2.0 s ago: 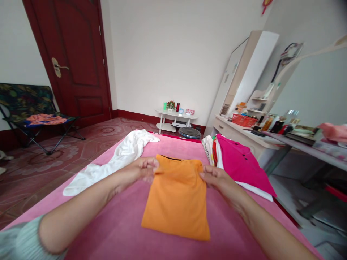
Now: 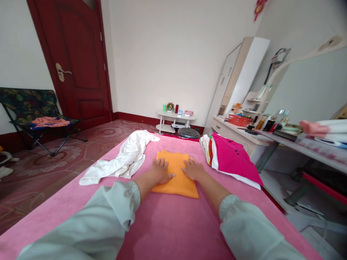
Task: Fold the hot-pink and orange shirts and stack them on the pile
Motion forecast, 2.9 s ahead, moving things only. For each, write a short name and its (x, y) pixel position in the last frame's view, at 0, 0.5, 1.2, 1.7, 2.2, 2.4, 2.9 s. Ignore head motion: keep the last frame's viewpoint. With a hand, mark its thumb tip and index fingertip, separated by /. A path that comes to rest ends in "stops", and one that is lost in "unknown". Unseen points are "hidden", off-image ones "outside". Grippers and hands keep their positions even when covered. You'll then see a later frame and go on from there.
left hand: (175, 173)/(169, 161) (176, 181)/(170, 169) (159, 161)/(159, 154) (158, 153)/(157, 154) (168, 154)/(170, 151) (183, 172)/(180, 162) (184, 174)/(189, 172)
right hand: (182, 166)/(184, 161) (183, 178)/(189, 169) (185, 178)/(190, 170) (185, 177)/(190, 169) (185, 178)/(190, 170) (185, 178)/(189, 170) (195, 160)/(193, 156)

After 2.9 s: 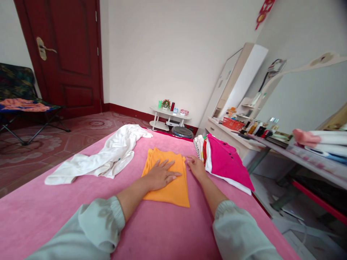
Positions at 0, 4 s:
right hand: (189, 162)/(187, 157) (188, 180)/(188, 167)

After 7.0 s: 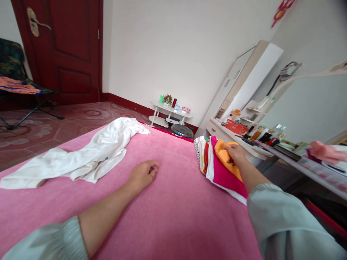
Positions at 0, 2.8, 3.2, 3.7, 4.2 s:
orange printed shirt: (227, 157) hidden (256, 181) stops
white T-shirt: (92, 154) (92, 154) (92, 154) (88, 149) (155, 183)
left hand: (155, 170)/(159, 168) (155, 172)/(159, 171) (151, 173)/(157, 173) (115, 149)/(115, 150) (144, 132)/(146, 129)

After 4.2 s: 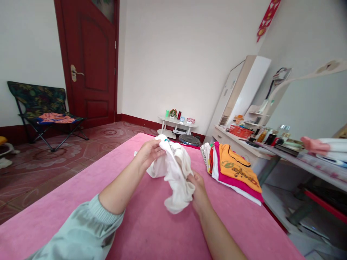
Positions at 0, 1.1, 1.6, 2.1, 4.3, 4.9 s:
white T-shirt: (172, 170) (189, 165) (183, 166) (177, 169) (185, 188) (176, 176)
right hand: (185, 170)/(182, 170) (230, 164)/(235, 157) (221, 164)/(228, 159) (177, 193)/(171, 177) unknown

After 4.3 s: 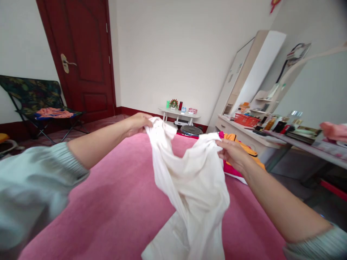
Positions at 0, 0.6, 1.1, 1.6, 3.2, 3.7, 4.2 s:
white T-shirt: (190, 184) (178, 171) (182, 162) (195, 160) (178, 201) (173, 203) (168, 204)
left hand: (153, 131)/(158, 128) (162, 196)/(160, 200) (175, 169)/(177, 170) unknown

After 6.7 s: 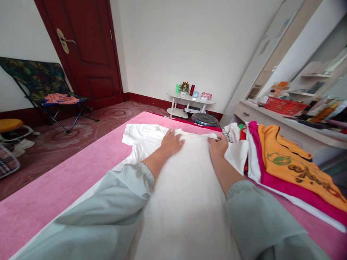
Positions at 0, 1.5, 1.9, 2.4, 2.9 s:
left hand: (183, 138)/(181, 135) (185, 142)/(183, 141) (191, 147)/(189, 139) (181, 136)/(177, 128) (174, 134)/(171, 131)
right hand: (212, 137)/(214, 135) (210, 141)/(213, 140) (219, 140)/(217, 137) (197, 148)/(202, 142) unknown

